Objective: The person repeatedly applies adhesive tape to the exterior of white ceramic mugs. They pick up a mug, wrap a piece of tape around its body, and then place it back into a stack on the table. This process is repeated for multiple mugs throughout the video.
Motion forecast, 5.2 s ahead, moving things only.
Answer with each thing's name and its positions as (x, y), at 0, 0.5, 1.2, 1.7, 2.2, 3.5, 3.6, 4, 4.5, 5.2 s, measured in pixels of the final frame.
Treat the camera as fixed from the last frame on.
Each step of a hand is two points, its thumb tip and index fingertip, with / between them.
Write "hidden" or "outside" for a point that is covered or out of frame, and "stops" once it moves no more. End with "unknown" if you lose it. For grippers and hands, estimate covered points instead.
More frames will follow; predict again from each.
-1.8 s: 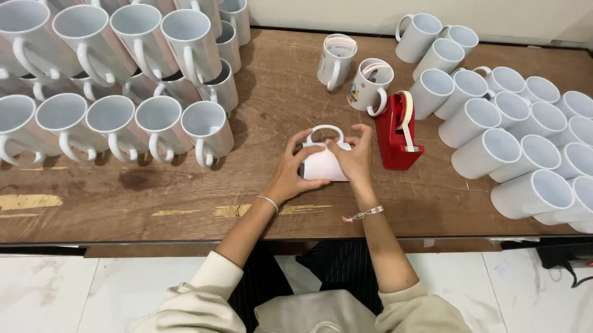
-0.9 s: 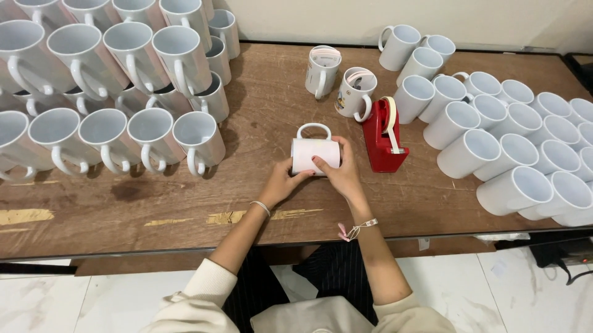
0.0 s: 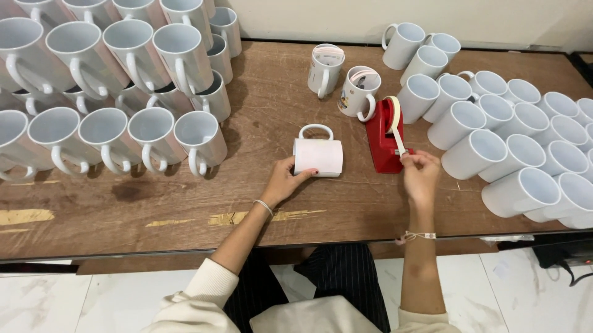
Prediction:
white ceramic mug: (318, 155) (318, 158) (315, 158) (315, 159) (316, 180) (309, 168) (308, 169) (308, 168) (313, 171) (313, 177)
pale pink transfer paper: (318, 155) (318, 156) (316, 155) (315, 156) (316, 181) hidden hidden hidden hidden hidden
pale pink transfer paper: hidden hidden hidden hidden hidden hidden hidden hidden (320, 44) (313, 163)
small piece of adhesive tape: hidden (394, 167) (321, 170) hidden hidden hidden hidden hidden hidden hidden
left hand: (318, 171)/(307, 171) (317, 169)/(310, 167) (316, 168)/(309, 167) (315, 166)/(311, 166) (307, 210)/(308, 189) (307, 169)/(306, 176) (307, 170)/(308, 176) (307, 170)/(305, 178) (304, 169)/(308, 178) (301, 170)/(299, 174)
right hand: (404, 158)/(404, 161) (393, 172)/(395, 172) (320, 161)/(336, 162) (318, 165)/(333, 142) (324, 201)/(346, 149) (327, 60)/(329, 63) (320, 49)/(326, 65) (318, 46)/(319, 57) (333, 47)/(337, 39) (319, 168)/(320, 152)

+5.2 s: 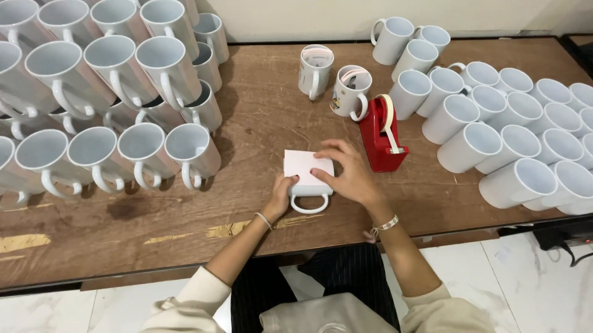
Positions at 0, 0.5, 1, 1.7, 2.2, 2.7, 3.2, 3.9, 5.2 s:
left hand: (297, 175)/(295, 179) (304, 175)/(280, 147) (313, 182)/(299, 158) (311, 181)/(296, 159) (311, 180)/(296, 161) (311, 180)/(295, 161) (313, 181)/(297, 162) (312, 180)/(296, 160) (313, 189)/(296, 168)
right hand: (313, 175)/(314, 158) (313, 183)/(315, 160) (329, 176)/(329, 156) (342, 181)/(331, 160) (340, 182)/(333, 159) (364, 162)/(359, 161) (396, 145)/(395, 143) (401, 164)/(402, 165) (312, 152)/(305, 160)

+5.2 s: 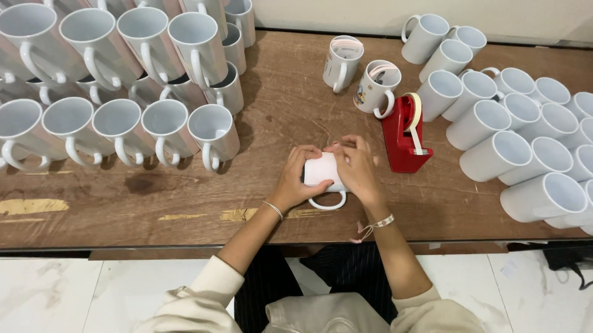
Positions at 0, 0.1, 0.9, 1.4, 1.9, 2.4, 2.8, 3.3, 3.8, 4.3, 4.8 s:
white ceramic mug: (324, 175) (326, 175) (330, 162) (330, 163) (330, 163) (330, 164) (328, 166) (327, 166) (328, 162) (331, 162) (329, 168)
pale pink transfer paper: (322, 169) (324, 169) (329, 151) (330, 152) (329, 152) (329, 152) (330, 157) (330, 157) (330, 157) (333, 155) (336, 160)
small piece of adhesive tape: hidden hidden hidden hidden hidden (419, 169) (337, 172) hidden hidden hidden hidden
left hand: (333, 181)/(318, 159) (332, 180)/(318, 158) (323, 150)/(307, 147) (322, 154)/(325, 157) (322, 154)/(324, 156) (321, 154)/(324, 156) (327, 163)/(328, 166) (327, 160)/(328, 166) (323, 157)/(327, 164) (325, 156)/(329, 162) (333, 161)/(330, 167)
right hand: (336, 143)/(326, 152) (341, 141)/(326, 151) (339, 160)/(338, 141) (421, 147)/(424, 145) (422, 158)/(421, 157) (419, 172)/(419, 173) (338, 167)/(340, 159) (339, 156)/(350, 152) (327, 168)/(351, 138) (328, 158)/(348, 135) (352, 158)/(363, 138)

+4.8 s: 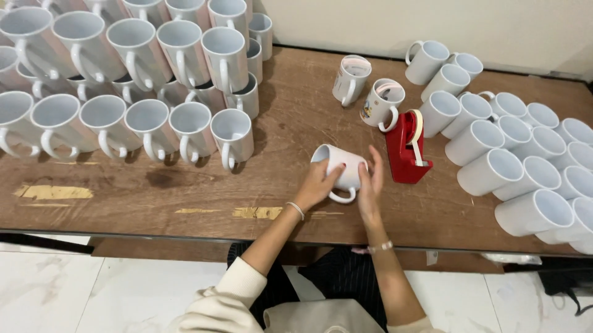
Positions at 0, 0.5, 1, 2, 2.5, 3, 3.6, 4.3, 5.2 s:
white ceramic mug: (340, 169) (265, 139) (160, 111) (55, 111) (17, 97) (30, 96) (28, 101) stops
white ceramic mug: (438, 112) (438, 112) (438, 112) (438, 112) (438, 112) (438, 112) (438, 112) (375, 105) (354, 106)
left hand: (342, 165)/(339, 172) (281, 153)/(278, 153) (158, 109)/(156, 109) (18, 99)/(29, 97) outside outside (189, 67)/(192, 65) (381, 117)/(378, 117) (365, 106)/(351, 115)
right hand: (361, 162)/(371, 145) (276, 197)/(265, 183) (152, 158)/(143, 157) (51, 166)/(49, 151) outside outside (218, 93)/(222, 86) (401, 117)/(401, 116) (382, 78)/(383, 69)

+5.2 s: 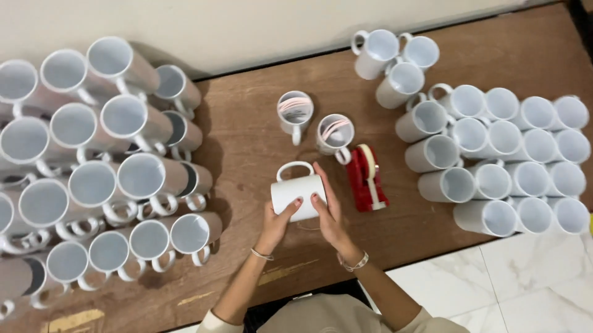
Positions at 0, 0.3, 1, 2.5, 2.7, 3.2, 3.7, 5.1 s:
white ceramic mug: (298, 197) (270, 235) (315, 291) (318, 274) (315, 279) (318, 297) (318, 290) (320, 302)
pale pink transfer paper: hidden hidden hidden (317, 244) (315, 251) (316, 253) (316, 249) (318, 258)
left hand: (308, 198)/(299, 202) (293, 224)/(285, 236) (322, 248)/(310, 258) (315, 242)/(315, 233) (320, 245)/(314, 239) (322, 270)/(303, 245) (322, 267)/(305, 241) (323, 269)/(309, 249)
right hand: (314, 194)/(316, 164) (297, 220)/(297, 193) (325, 140)/(335, 141) (301, 237)/(301, 231) (317, 259)/(315, 246) (322, 258)/(317, 235) (322, 256)/(323, 224) (329, 268)/(333, 245)

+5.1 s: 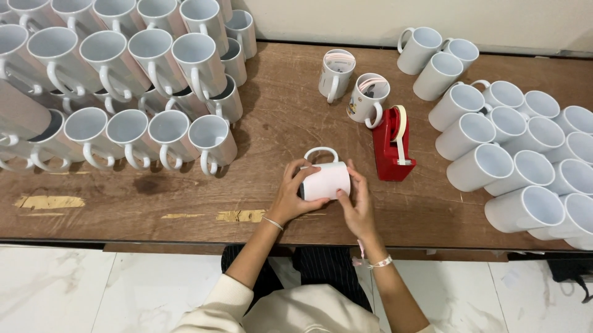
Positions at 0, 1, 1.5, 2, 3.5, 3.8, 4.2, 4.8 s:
white ceramic mug: (325, 179) (327, 183) (326, 183) (326, 183) (325, 170) (325, 169) (325, 169) (321, 165)
pale pink transfer paper: (326, 182) (328, 187) (327, 187) (327, 187) (326, 170) (326, 168) (326, 169) (322, 163)
small piece of adhesive tape: hidden (403, 172) (372, 185) (328, 171) hidden hidden hidden hidden
small piece of adhesive tape: hidden hidden hidden hidden hidden hidden (401, 169) (329, 179)
left hand: (328, 201)/(318, 169) (330, 204)/(322, 175) (329, 206)/(322, 174) (328, 205)/(321, 174) (325, 183)/(312, 192) (325, 184)/(313, 189) (325, 183)/(312, 191) (325, 173)/(312, 181)
right hand: (337, 193)/(346, 169) (400, 172)/(401, 170) (369, 187)/(371, 186) (329, 177)/(332, 170) (375, 161)/(391, 148) (400, 158)/(401, 156) (400, 170)/(401, 169) (329, 179)/(332, 168)

